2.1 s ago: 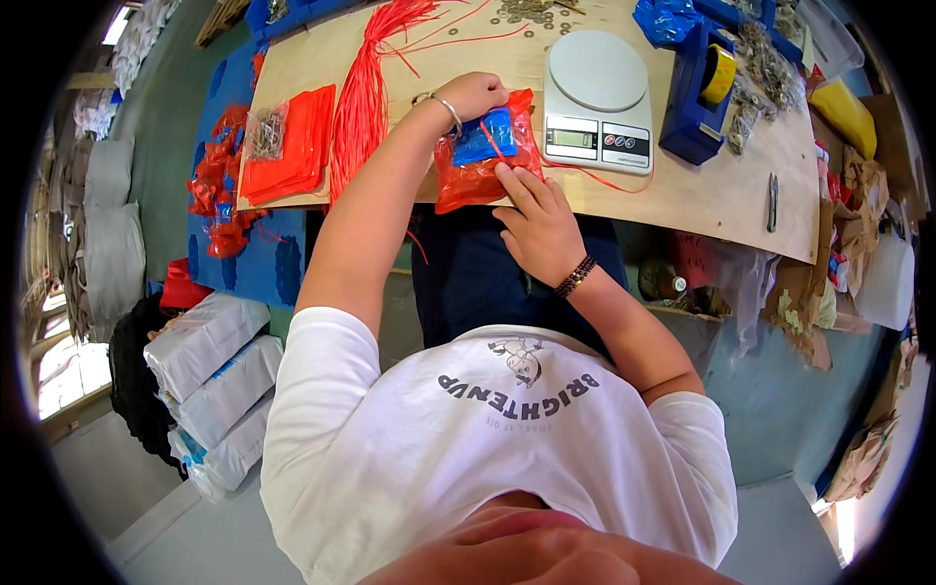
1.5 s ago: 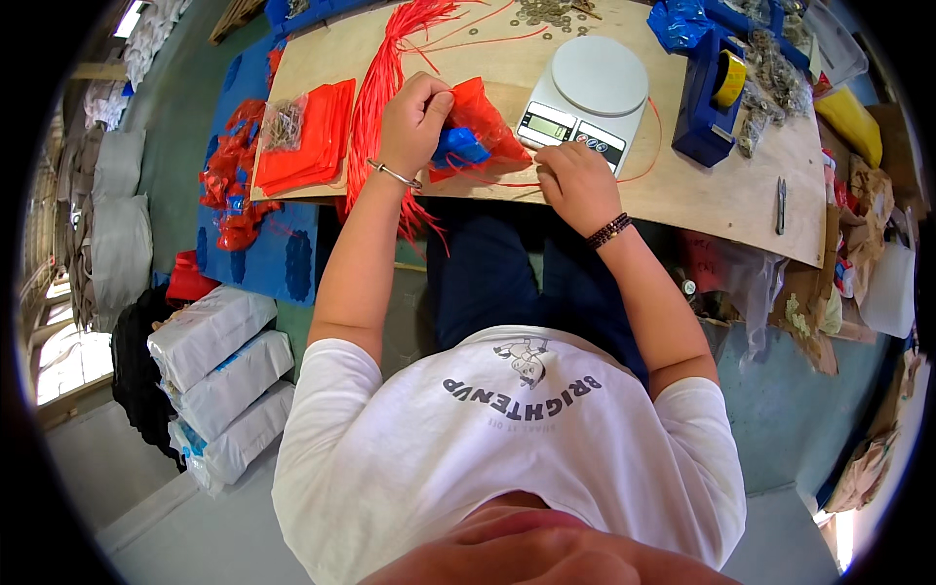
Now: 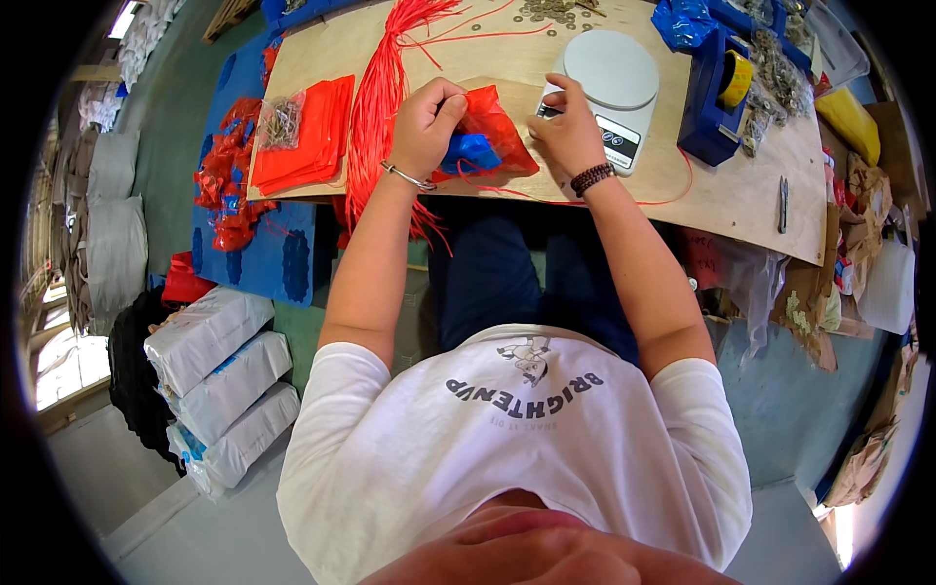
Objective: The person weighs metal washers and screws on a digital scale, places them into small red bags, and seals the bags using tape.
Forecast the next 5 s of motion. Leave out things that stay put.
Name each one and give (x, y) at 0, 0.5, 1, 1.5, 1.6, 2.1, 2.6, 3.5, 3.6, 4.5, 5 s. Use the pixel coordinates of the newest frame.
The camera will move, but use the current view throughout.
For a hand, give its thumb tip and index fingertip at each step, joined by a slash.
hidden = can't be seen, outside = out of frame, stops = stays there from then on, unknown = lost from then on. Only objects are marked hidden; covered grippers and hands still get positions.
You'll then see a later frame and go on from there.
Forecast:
filled red bag with blue packet and string: (484, 139) (479, 135) (480, 144) (475, 138) (482, 134) (491, 135) (505, 141) stops
white digital scale: (603, 99) (600, 100) (600, 100) (600, 100) (603, 100) (629, 99) stops
strip of clear tape: hidden hidden hidden hidden hidden hidden hidden hidden hidden (741, 154) (710, 176)
left hand: (463, 97)/(462, 104) (472, 93)/(472, 100) (482, 92)/(480, 87) (447, 111)/(433, 85) (455, 121)/(438, 92) (496, 177)/(465, 97) (515, 179)/(486, 101) (483, 52)/(472, 49) (457, 70)/(441, 53) (601, 195)/(608, 177) (715, 166)/(700, 151)
right hand: (536, 114)/(545, 96) (488, 156)/(493, 114) (500, 140)/(505, 120) (516, 124)/(528, 100) (543, 126)/(546, 90) (587, 148)/(571, 116) (569, 256)/(575, 215) (797, 182)/(791, 153) (775, 178)/(776, 158) (746, 179)/(742, 182) (702, 188)/(699, 192)

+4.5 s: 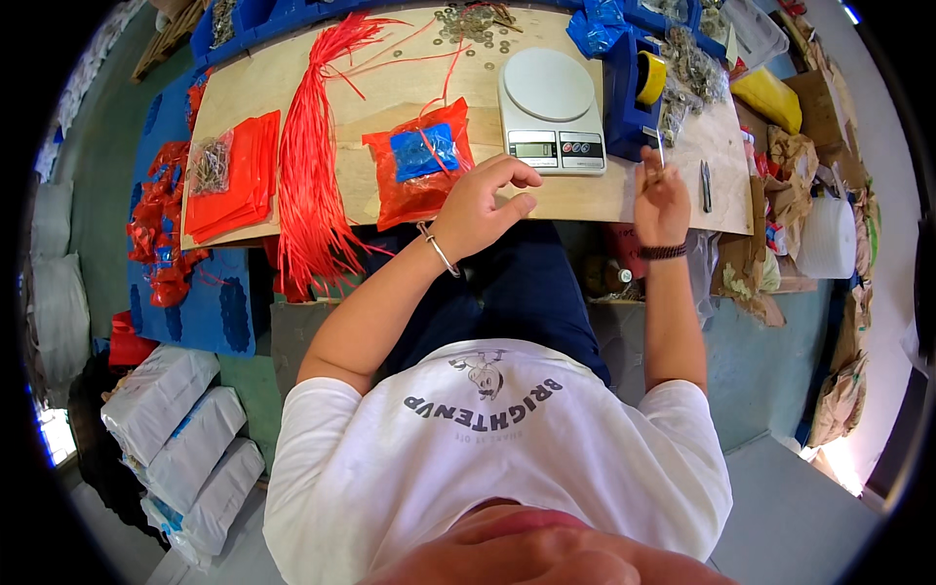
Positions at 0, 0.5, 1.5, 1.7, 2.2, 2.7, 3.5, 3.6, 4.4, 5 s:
filled red bag with blue packet and string: (421, 162) (421, 162) (421, 162) (421, 162) (421, 162) (427, 167) (430, 169) (431, 174) (420, 182) (423, 174)
strip of clear tape: (660, 145) (631, 170) (539, 151) (481, 127) (456, 126) (439, 128) hidden hidden hidden hidden
left hand: (529, 204)/(534, 186) (636, 160)/(619, 149) (530, 138)/(514, 110) (466, 115)/(452, 89) (440, 117)/(423, 95) (419, 117)/(408, 108) (432, 103)/(419, 118) (427, 109)/(415, 126) (425, 111)/(419, 124) (422, 102)/(425, 119)
right hand: (667, 168)/(663, 171) (625, 182)/(623, 186) (547, 174)/(552, 160) (488, 145)/(494, 131) (467, 137)/(473, 125) (461, 148)/(465, 135) (463, 157)/(472, 141) (464, 162)/(474, 144) (415, 145)/(433, 145) (447, 152)/(435, 158)

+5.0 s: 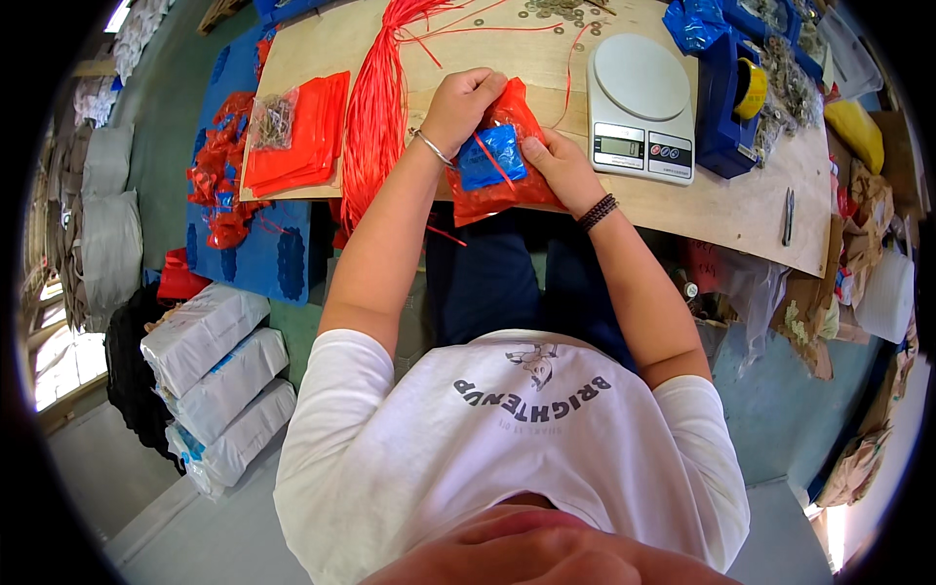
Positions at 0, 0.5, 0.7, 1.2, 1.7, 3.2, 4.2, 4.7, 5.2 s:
left hand: (502, 78)/(505, 96) (526, 119)/(520, 114) (523, 117)/(517, 112) (495, 120)/(503, 106) (504, 120)/(509, 102) (493, 187)/(457, 129) (488, 179)/(467, 139) (500, 181)/(500, 160) (463, 161)/(467, 148)
right hand: (526, 134)/(513, 138) (529, 132)/(518, 134) (529, 131)/(520, 134) (529, 124)/(517, 132) (524, 126)/(520, 132) (508, 180)/(529, 107) (530, 183)/(525, 154) (592, 209)/(594, 183) (630, 63)/(647, 38)

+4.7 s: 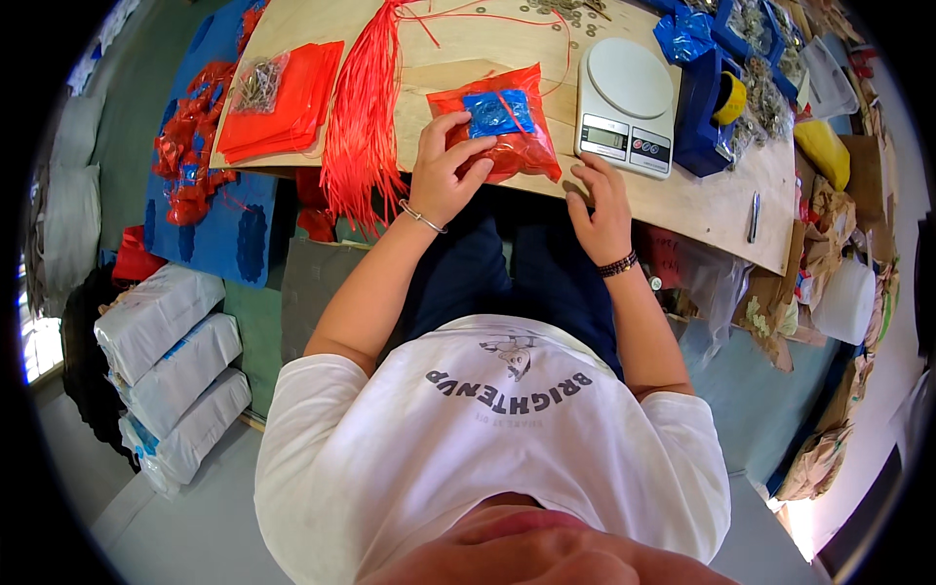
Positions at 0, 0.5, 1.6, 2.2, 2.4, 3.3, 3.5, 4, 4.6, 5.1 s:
filled red bag with blue packet and string: (497, 126) (481, 119) (476, 117) (468, 115) (472, 103) (605, 86) (605, 86) (607, 87) (576, 81) (571, 93)
left hand: (486, 161)/(490, 140) (451, 138)/(457, 126) (449, 135)/(453, 129) (464, 158)/(419, 92) (480, 146)/(426, 79) (524, 85)/(511, 70) (528, 88)/(517, 72) (528, 77)/(536, 81) (548, 74)/(560, 84) (567, 122)/(555, 77)
right hand: (574, 194)/(578, 169) (618, 65)/(636, 44) outside (494, 138)/(500, 103) (501, 129)/(506, 93) (692, 169)/(685, 163) (688, 168)/(680, 164) (683, 166)/(675, 158) (573, 112)/(599, 71) (588, 61)/(599, 52)

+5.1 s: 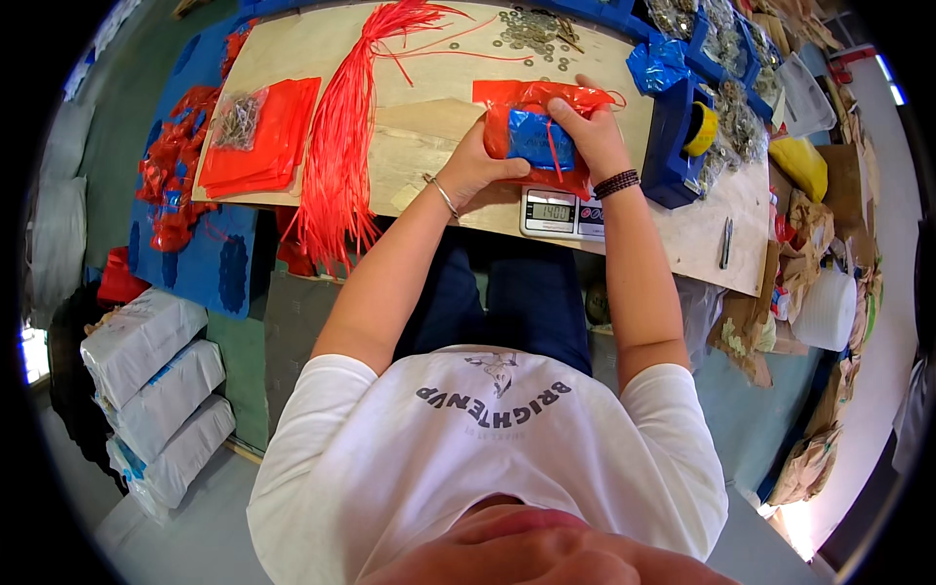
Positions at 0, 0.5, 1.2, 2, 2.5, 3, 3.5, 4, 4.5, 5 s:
filled red bag with blue packet and string: (538, 135) (544, 142) (150, 116) hidden hidden hidden hidden hidden hidden hidden
empty flat red bag: hidden hidden hidden hidden hidden (429, 140) (438, 142) (446, 156) stops
clear bag of screws: hidden hidden hidden hidden hidden hidden hidden hidden outside (286, 11)
left hand: (534, 165)/(524, 116) (538, 186)/(519, 134) (153, 125)/(167, 109) (281, 145)/(271, 143) (245, 118)/(245, 118) (431, 166)/(424, 164) (305, 24)/(303, 25) outside outside (279, 4)/outside
right hand: (556, 100)/(568, 88) (568, 113)/(563, 118) (530, 231)/(520, 187) (529, 246)/(518, 226) (517, 246)/(506, 226) (444, 185)/(450, 160) (468, 184)/(472, 180) (471, 193)/(465, 176) (469, 194)/(466, 182) (467, 197)/(467, 185)

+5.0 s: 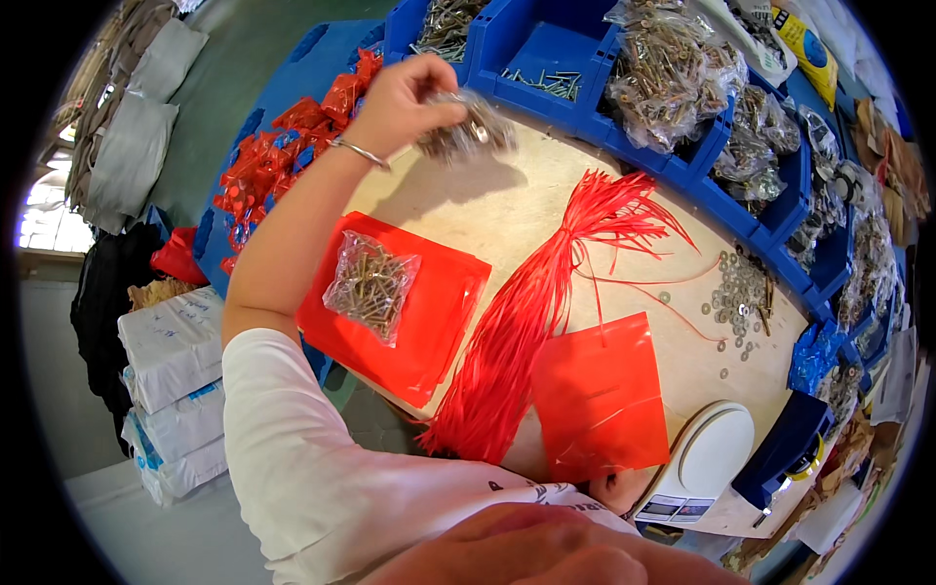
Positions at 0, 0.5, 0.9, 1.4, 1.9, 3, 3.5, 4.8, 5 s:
empty flat red bag: (600, 398) (603, 397) (604, 397) (600, 396) (605, 395) (600, 394) (599, 393) (596, 409) (583, 376)
clear bag of screws: (467, 129) (485, 192) stops
clear bag of screws: hidden hidden hidden (417, 1) (472, 139) stops
clear bag of screws: hidden hidden hidden hidden hidden outside (539, 160) stops
left hand: (452, 93)/(448, 73) outside (466, 1)/outside (415, 20)/(398, 1) (454, 46)/(458, 30) outside (443, 42)/(448, 34) (729, 391)/(729, 385) (712, 421)/(707, 412)
right hand: (600, 454)/(605, 442) (599, 457)/(610, 443) (598, 458)/(610, 443) (596, 458)/(607, 441) (600, 454)/(606, 438) (595, 460)/(604, 448) (594, 456)/(601, 446) (584, 443)/(587, 442) (574, 438)/(577, 427)

